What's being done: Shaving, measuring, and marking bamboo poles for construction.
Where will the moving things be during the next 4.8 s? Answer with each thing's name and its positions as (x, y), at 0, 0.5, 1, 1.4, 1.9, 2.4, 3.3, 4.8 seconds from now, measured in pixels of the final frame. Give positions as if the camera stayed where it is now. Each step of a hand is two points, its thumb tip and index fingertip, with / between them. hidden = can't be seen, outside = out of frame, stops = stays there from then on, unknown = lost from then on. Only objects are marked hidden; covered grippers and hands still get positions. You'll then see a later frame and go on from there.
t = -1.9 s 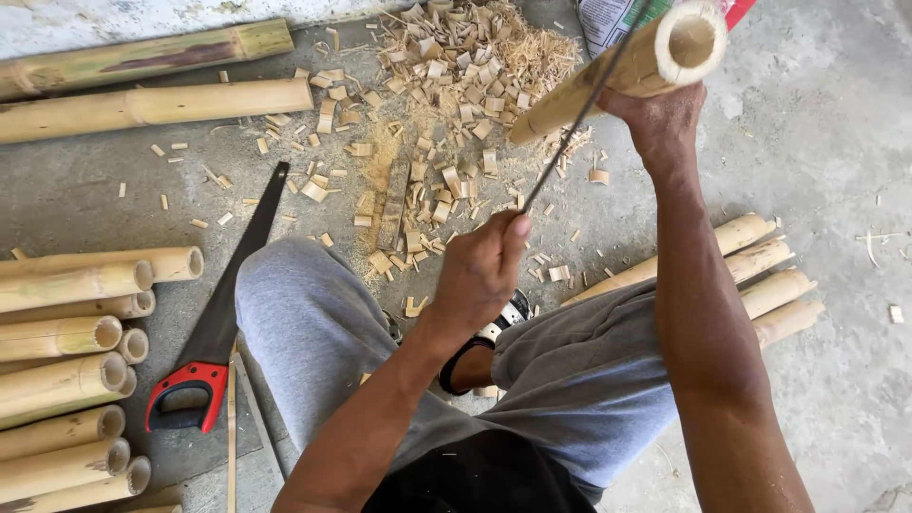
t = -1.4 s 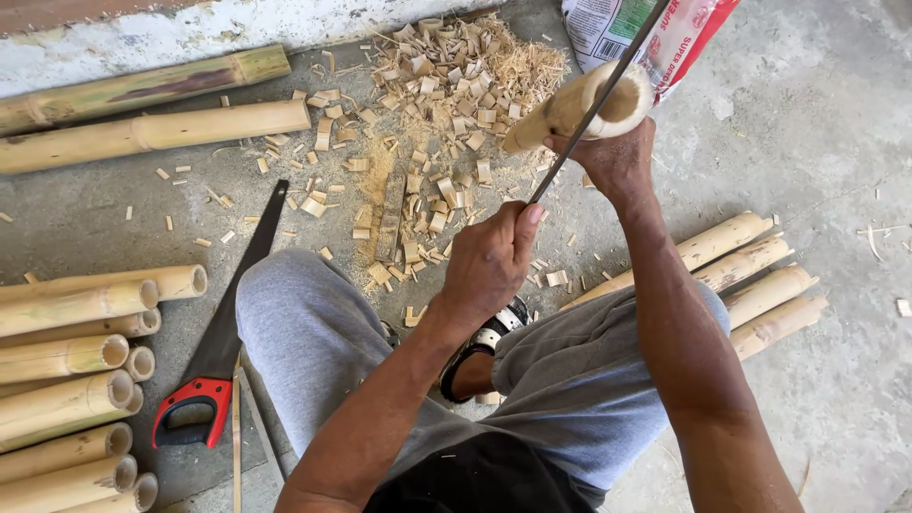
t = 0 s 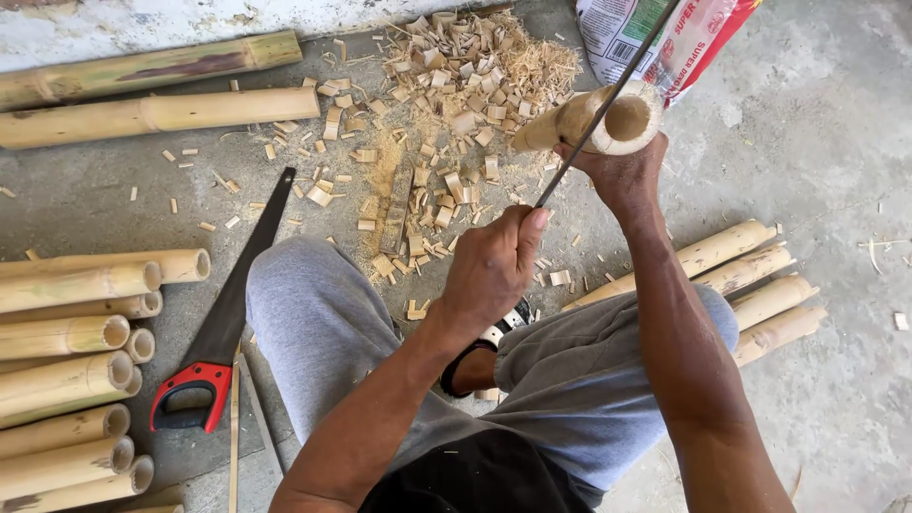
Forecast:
machete with wooden handle: (596, 121) (579, 125) (590, 131) (639, 133) (621, 126) (599, 124) (623, 136) (612, 161)
pale bamboo pole with notched end: (576, 123) (567, 125) (573, 126) (577, 126) (577, 125) (575, 127) (576, 128) (608, 132)
left hand: (544, 218)/(535, 232) (534, 222)/(526, 243) (546, 222)/(536, 236) (566, 227)/(560, 230) (557, 226)/(555, 232) (545, 216)/(547, 237) (560, 227)/(556, 231) (541, 247)/(542, 279)
right hand: (556, 149)/(587, 115) (553, 148)/(582, 115) (553, 146)/(586, 115) (557, 146)/(586, 120) (557, 148)/(597, 117) (557, 152)/(590, 121) (554, 153)/(595, 127) (598, 157)/(630, 120)

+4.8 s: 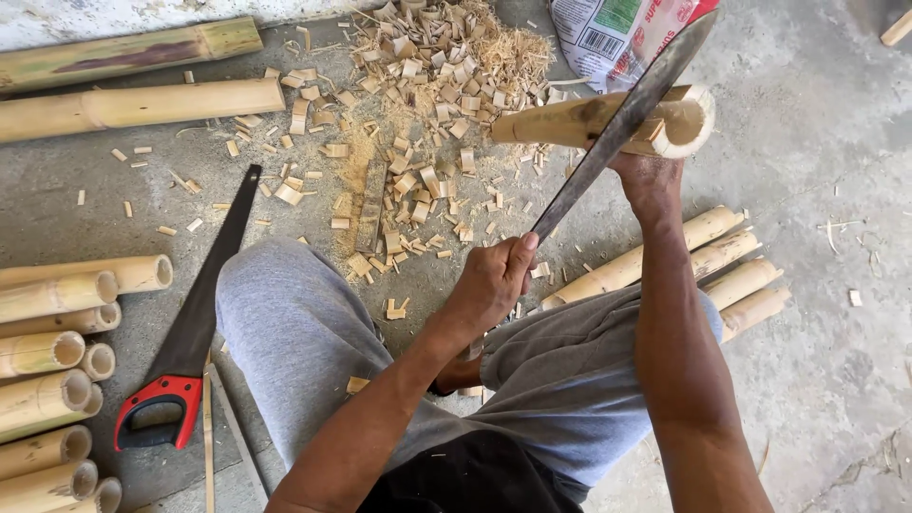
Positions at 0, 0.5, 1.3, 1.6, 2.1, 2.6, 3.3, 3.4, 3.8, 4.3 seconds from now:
machete with wooden handle: (601, 152) (589, 149) (588, 160) (590, 138) (584, 141) (570, 137) (592, 137) (595, 134) (598, 132) (452, 148)
pale bamboo pole with notched end: (596, 121) (591, 126) (594, 125) (590, 124) (580, 124) (577, 124) (562, 144) (562, 145) (559, 147) (562, 177)
left hand: (530, 242)/(530, 274) (520, 250)/(528, 284) (519, 260)/(526, 296) (517, 237)/(529, 268) (516, 238)/(523, 271) (513, 232)/(513, 262) (530, 233)/(522, 254) (532, 235)/(524, 253) (533, 237)/(522, 261) (435, 245)/(464, 271)
right hand: (586, 147)/(618, 109) (582, 147)/(609, 111) (585, 141)/(607, 113) (572, 145)/(594, 117) (553, 150)/(602, 102) (558, 143)/(598, 105) (539, 175)/(600, 121) (538, 174)/(601, 119) (536, 174)/(597, 121) (541, 218)/(597, 162)

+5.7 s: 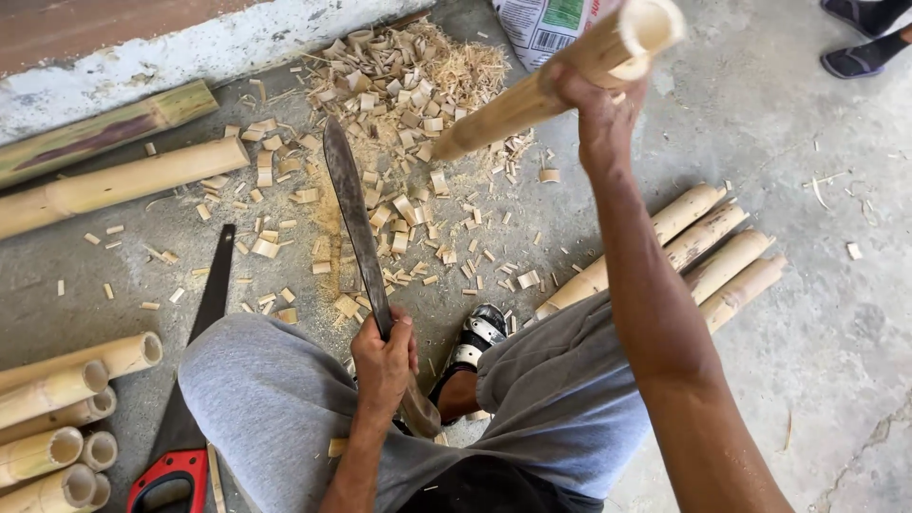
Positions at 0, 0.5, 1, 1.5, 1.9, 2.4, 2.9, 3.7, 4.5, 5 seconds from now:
machete with wooden handle: (363, 245) (384, 226) (459, 146) (542, 127) (542, 136) (518, 138) (528, 126) (521, 127) (520, 140) (484, 145)
pale bamboo pole with notched end: (549, 93) (534, 94) (532, 102) (520, 125) (509, 134) (507, 140) (501, 142) (503, 148) (503, 140) (540, 139)
left hand: (408, 316)/(413, 318) (405, 316)/(411, 323) (432, 267)/(449, 284) (495, 241)/(498, 240) (488, 262)/(494, 260) (473, 249)/(473, 271) (481, 241)/(476, 256) (474, 239)/(478, 263) (489, 231)/(489, 247) (455, 257)/(493, 280)
right hand: (569, 71)/(640, 31) (525, 99)/(560, 42) (521, 122)/(545, 63) (518, 150)/(545, 76) (501, 162)/(515, 121) (499, 168)/(512, 127) (493, 174)/(515, 123) (492, 176)/(516, 117) (492, 166)/(523, 109) (534, 166)/(567, 104)

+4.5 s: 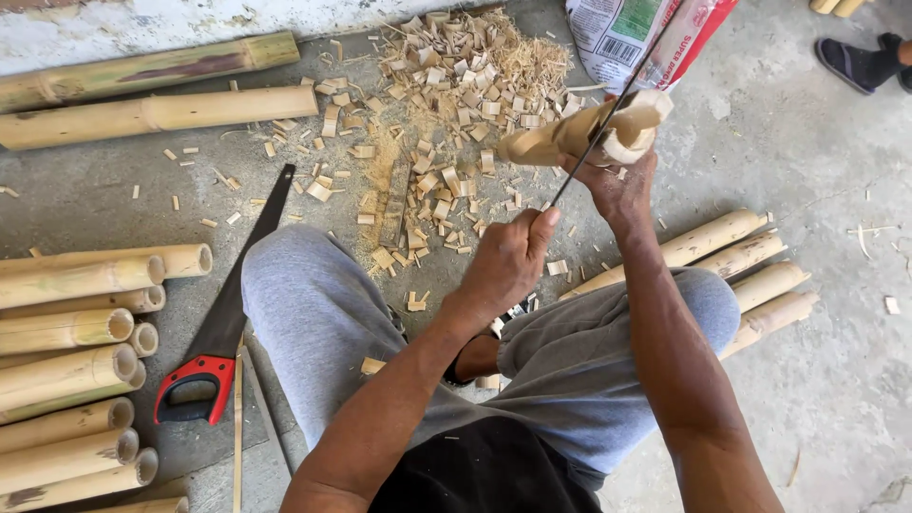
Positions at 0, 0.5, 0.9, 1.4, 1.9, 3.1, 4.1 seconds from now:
machete with wooden handle: (596, 137) (563, 135) (573, 134) (596, 158) (601, 163) (615, 138) (621, 130)
pale bamboo pole with notched end: (574, 138) (609, 141) (614, 137) (599, 138) (599, 139) (583, 146) (578, 143)
left hand: (551, 218)/(544, 237) (518, 235)/(546, 266) (534, 244)/(559, 270) (529, 252)/(551, 283) (538, 254)/(540, 291) (543, 234)/(542, 252) (555, 223)/(547, 238)
right hand: (559, 162)/(599, 112) (601, 168)/(642, 113) (611, 167)/(655, 118) (602, 157)/(625, 129) (598, 163)/(630, 129) (565, 175)/(600, 133) (554, 165)/(595, 118)

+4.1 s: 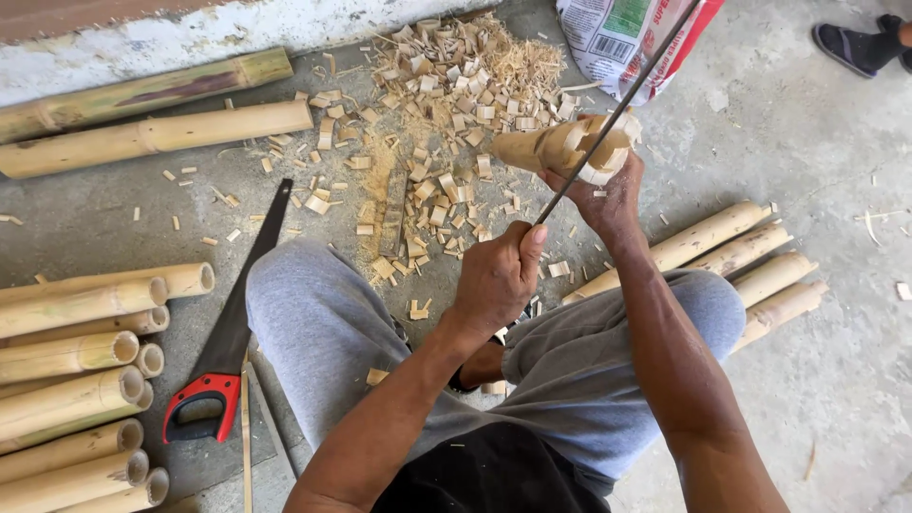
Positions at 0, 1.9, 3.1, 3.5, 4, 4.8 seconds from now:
machete with wooden handle: (603, 134) (570, 129) (588, 149) (592, 156) (548, 134) (534, 135)
pale bamboo pole with notched end: (561, 148) (547, 146) (572, 139) (579, 137) stops
left hand: (542, 230)/(536, 244) (532, 211)/(512, 237) (524, 240)/(536, 284) (527, 248)/(535, 294) (510, 243)/(532, 282) (500, 246)/(525, 282)
right hand: (540, 169)/(579, 120) outside/(658, 17) (570, 163)/(589, 137) (583, 160)/(602, 131) (581, 152)/(612, 113) (577, 151)/(606, 112)

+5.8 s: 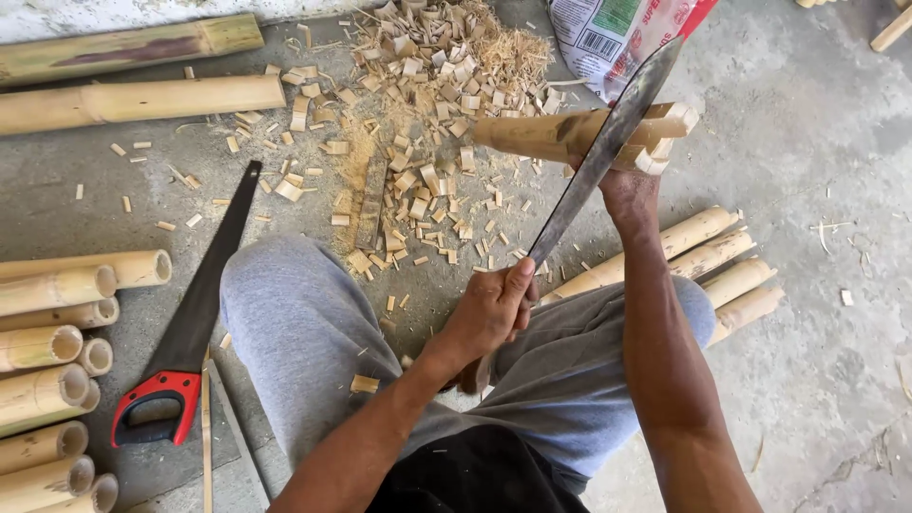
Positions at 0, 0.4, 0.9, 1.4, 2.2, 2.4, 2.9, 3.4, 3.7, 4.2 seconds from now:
machete with wooden handle: (591, 168) (591, 158) (606, 133) (614, 125) (602, 131) (586, 132) (471, 129) (582, 171) (584, 164) (382, 150)
pale bamboo pole with notched end: (580, 138) (572, 145) (554, 141) (554, 142) (551, 141) (550, 143) (566, 139) (585, 146) (585, 148) (603, 92)
left hand: (523, 262)/(529, 303) (526, 248)/(531, 294) (534, 225)/(524, 243) (539, 226)/(526, 242) (534, 229)/(526, 246) (525, 234)/(513, 259) (460, 239)/(469, 269) (512, 264)/(522, 305) (513, 264)/(524, 300) (356, 229)/(395, 266)
right hand: (573, 158)/(607, 118) (560, 167)/(591, 125) (529, 167)/(571, 125) (526, 169)/(572, 117) (524, 169)/(568, 118) (526, 175)/(569, 121) (542, 165)/(580, 121) (574, 175)/(602, 142) (575, 170)/(593, 145) (611, 95)/(633, 59)

